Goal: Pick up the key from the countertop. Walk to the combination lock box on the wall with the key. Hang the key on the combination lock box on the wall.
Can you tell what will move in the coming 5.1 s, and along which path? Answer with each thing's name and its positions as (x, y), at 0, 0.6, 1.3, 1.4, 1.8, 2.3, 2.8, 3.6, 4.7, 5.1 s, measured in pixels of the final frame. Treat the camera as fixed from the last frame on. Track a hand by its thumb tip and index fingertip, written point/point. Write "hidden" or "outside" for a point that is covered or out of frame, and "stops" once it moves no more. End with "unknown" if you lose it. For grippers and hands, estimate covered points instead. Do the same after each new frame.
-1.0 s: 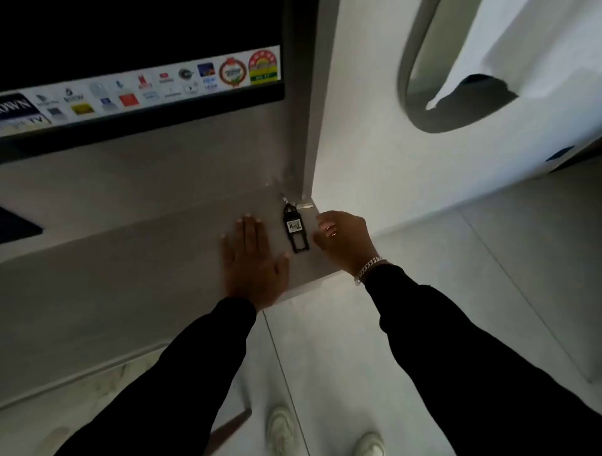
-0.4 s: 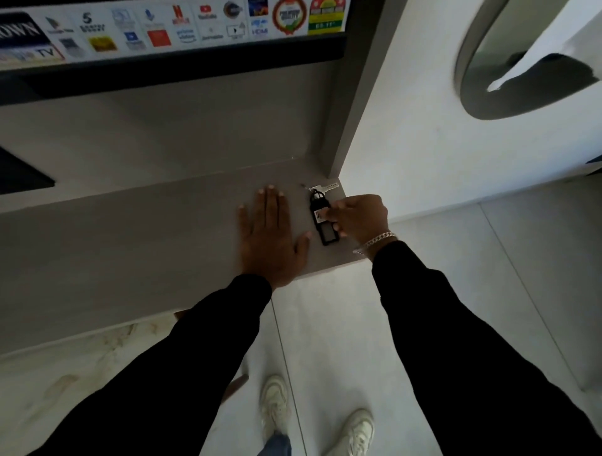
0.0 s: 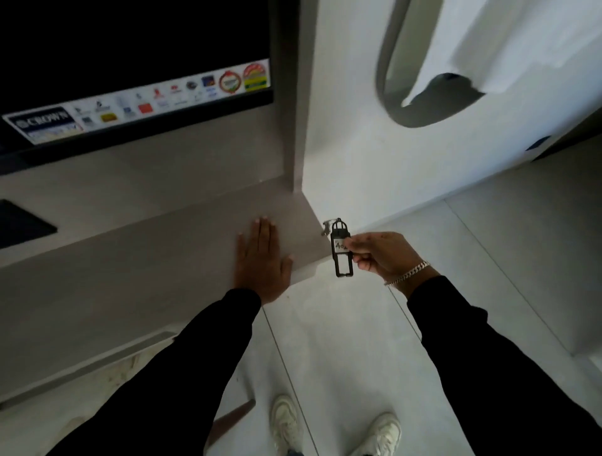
key with black numbered fob: (340, 246) outside outside outside outside outside outside outside outside outside
left hand: (289, 257)/(270, 226) (543, 302)/(526, 254) outside outside outside outside outside outside outside outside
right hand: (345, 242)/(346, 246) outside outside outside outside outside outside outside outside outside

